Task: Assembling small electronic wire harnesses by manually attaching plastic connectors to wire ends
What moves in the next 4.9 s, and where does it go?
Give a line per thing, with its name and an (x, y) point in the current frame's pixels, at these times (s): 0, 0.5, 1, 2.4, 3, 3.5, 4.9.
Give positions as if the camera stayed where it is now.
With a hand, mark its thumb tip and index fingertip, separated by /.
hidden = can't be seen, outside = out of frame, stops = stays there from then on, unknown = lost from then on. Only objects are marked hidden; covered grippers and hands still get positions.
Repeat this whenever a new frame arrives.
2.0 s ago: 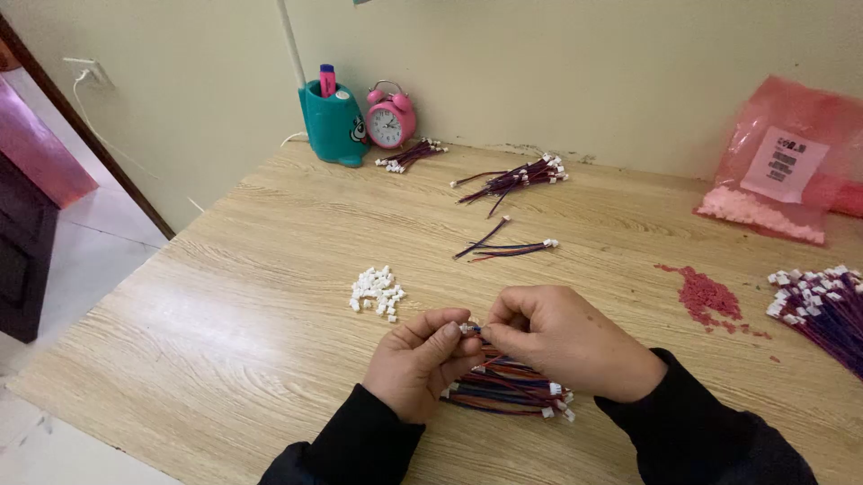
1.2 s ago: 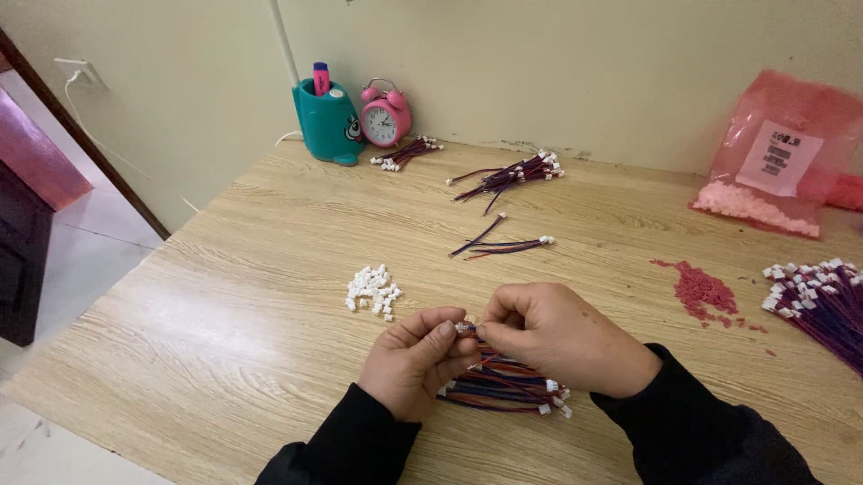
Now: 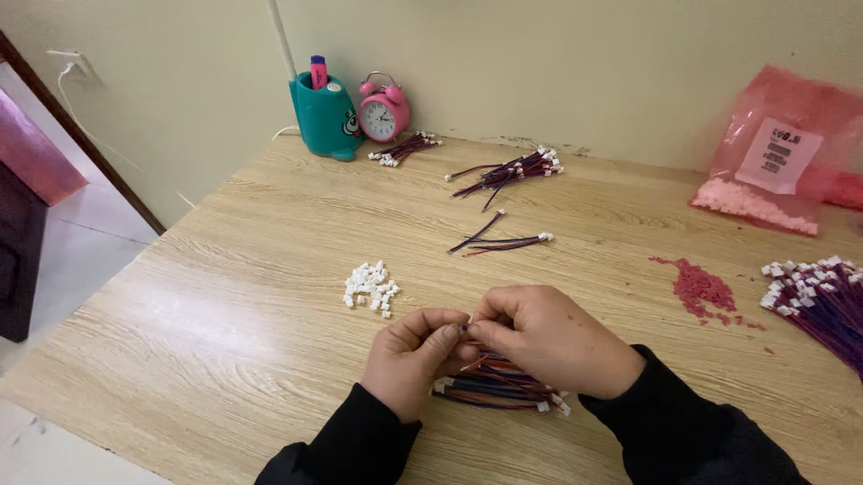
multicolored wire harness: (476, 337) (465, 318) (470, 320) (522, 334) (501, 321) (501, 321) hidden
multicolored wire harness: (477, 233) (477, 233) (477, 233) (489, 246) (497, 228) (510, 273) (477, 277)
left hand: (456, 330)/(461, 322) (442, 321)/(447, 311) (446, 322)/(451, 314) (491, 343)/(493, 348) (475, 267)/(471, 236) (466, 277)/(467, 289) (464, 278)/(468, 281)
right hand: (473, 329)/(487, 341) (464, 327)/(478, 335) (478, 322)/(485, 322) (507, 222)/(496, 215) (540, 236)/(539, 232) (556, 275)/(550, 271) (482, 271)/(490, 286)

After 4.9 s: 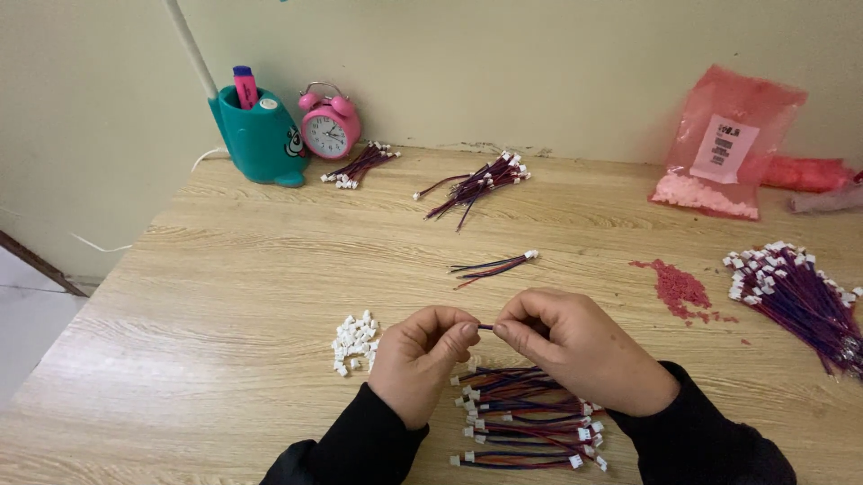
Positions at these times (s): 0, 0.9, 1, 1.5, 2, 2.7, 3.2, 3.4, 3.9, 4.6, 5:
multicolored wire harness: (488, 327) (486, 321) (486, 321) (489, 320) (501, 320) (493, 331) (493, 335) (490, 343) stops
left hand: (471, 328)/(475, 328) (468, 324)/(469, 322) (468, 324)/(469, 322) (465, 322)/(469, 325) (434, 304)/(432, 282) (397, 341)/(392, 343) (414, 330)/(415, 318) (441, 329)/(447, 320) (448, 336)/(459, 322) (454, 344)/(465, 330) (456, 345)/(466, 333)
right hand: (498, 326)/(508, 341) (495, 322)/(505, 337) (494, 324)/(502, 338) (495, 316)/(491, 300) (508, 315)/(520, 336) (495, 329)/(505, 346) (492, 332)/(503, 348) (491, 341)/(503, 358) (488, 347)/(501, 366) (494, 351)/(499, 366) (498, 352)/(506, 366)

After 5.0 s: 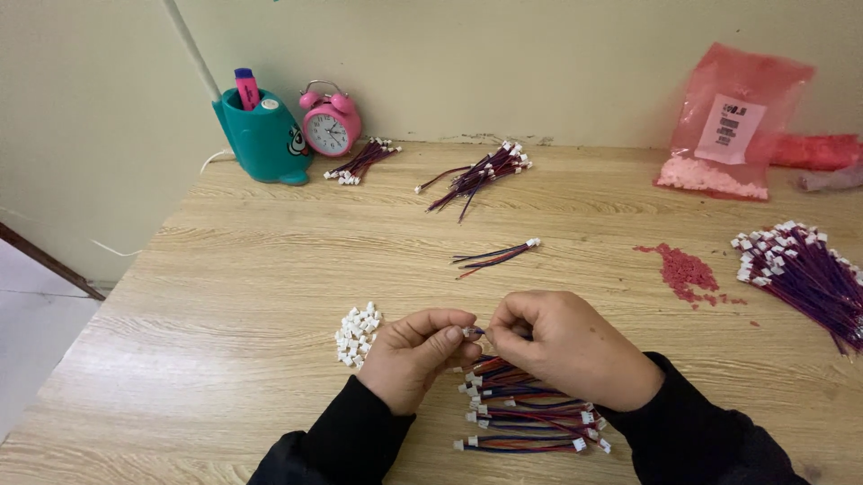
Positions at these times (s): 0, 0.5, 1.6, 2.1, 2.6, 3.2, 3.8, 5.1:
multicolored wire harness: (487, 334) (488, 335) (485, 336) (483, 337) (477, 333) (476, 333) (466, 318) (470, 321)
small white plastic connector: (468, 331) (472, 333) (472, 329) (472, 329) (465, 322) (462, 323) (446, 316) (455, 321)
left hand: (457, 333)/(468, 321) (463, 334)/(471, 324) (463, 332)/(467, 321) (463, 332)/(465, 324) (455, 326)/(460, 317) (454, 325)/(458, 317) (441, 317)/(440, 297) (452, 326)/(449, 307)
right hand: (498, 337)/(506, 350) (502, 339)/(506, 351) (488, 331)/(497, 342) (483, 329)/(492, 342) (473, 325)/(480, 337) (471, 323)/(479, 337) (468, 334)/(470, 330) (470, 325)/(481, 333)

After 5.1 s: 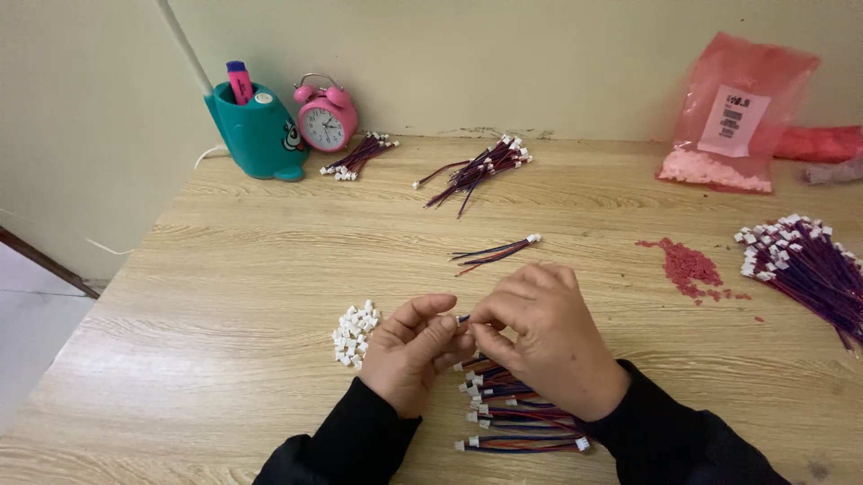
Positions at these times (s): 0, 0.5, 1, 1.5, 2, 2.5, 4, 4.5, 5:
multicolored wire harness: (469, 319) (514, 335) (523, 353) (518, 354) hidden hidden hidden hidden hidden
multicolored wire harness: (498, 255) (498, 255) (493, 252) (488, 271) (473, 330) (489, 309) (476, 323) (488, 328) (484, 332)
left hand: (451, 324)/(448, 304) (468, 332)/(474, 321) (477, 343)/(485, 344) (460, 321)/(451, 292) (472, 333)/(474, 330) (445, 324)/(448, 332) (457, 326)/(457, 329) (433, 308)/(439, 303) (381, 306)/(375, 307)
right hand: (470, 323)/(481, 331) (543, 253)/(535, 252) (528, 248)/(524, 238) (525, 270)/(532, 278) (486, 332)/(496, 327) (531, 288)/(538, 244) (485, 322)/(479, 321) (494, 327)/(494, 337) (489, 333)/(494, 344)

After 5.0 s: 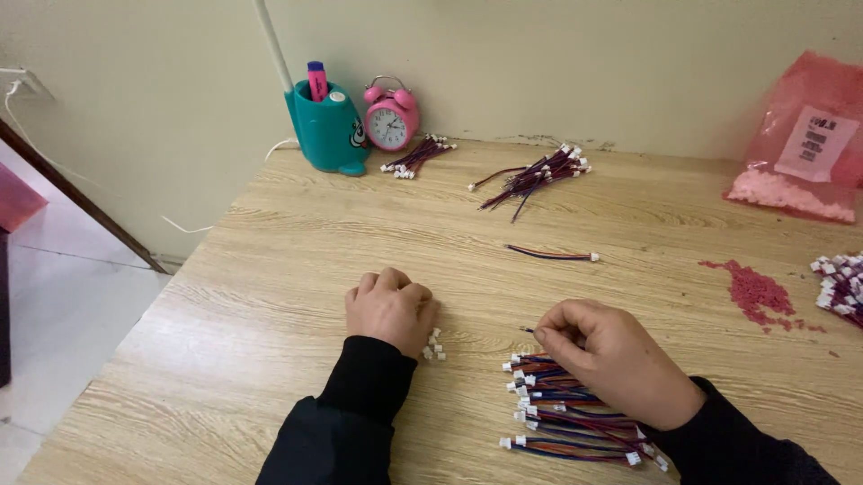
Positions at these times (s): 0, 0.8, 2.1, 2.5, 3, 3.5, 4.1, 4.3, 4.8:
left hand: (432, 300)/(425, 300) (474, 322)/(464, 329) (517, 333)/(514, 337) (504, 328)/(515, 319) (506, 333)/(511, 320) (510, 338)/(515, 325) (514, 341)/(516, 330) (515, 341)/(518, 332) (516, 341)/(518, 324)

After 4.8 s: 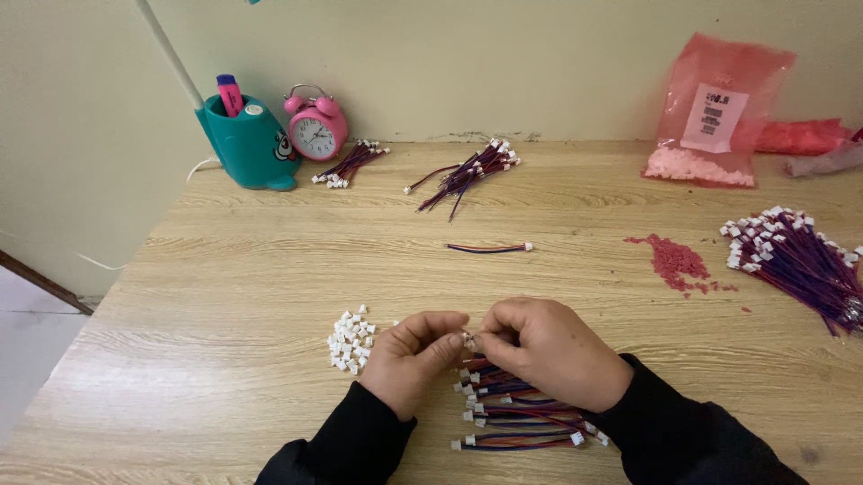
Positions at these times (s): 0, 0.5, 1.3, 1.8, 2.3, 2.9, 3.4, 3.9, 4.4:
multicolored wire harness: (477, 341) (479, 345) (474, 350) (462, 325) (464, 327) (468, 330) (470, 334) (515, 343) (513, 351)
small white plastic connector: (467, 337) (471, 337) (469, 337) (447, 320) (451, 324) (455, 328) (461, 330) hidden hidden
left hand: (461, 340)/(462, 322) (463, 340)/(467, 336) (461, 337)/(468, 333) (442, 323)/(440, 318) (449, 327)/(452, 313) (450, 331)/(457, 316) (455, 335)/(458, 321) (466, 340)/(476, 331) (460, 331)/(460, 312)
right hand: (482, 342)/(491, 352) (478, 335)/(496, 351) (474, 334)/(479, 345) (466, 340)/(461, 339) (472, 337)/(478, 338) (483, 335)/(488, 338) (475, 338)/(482, 337) (528, 249)/(529, 243) (526, 264)/(529, 263)

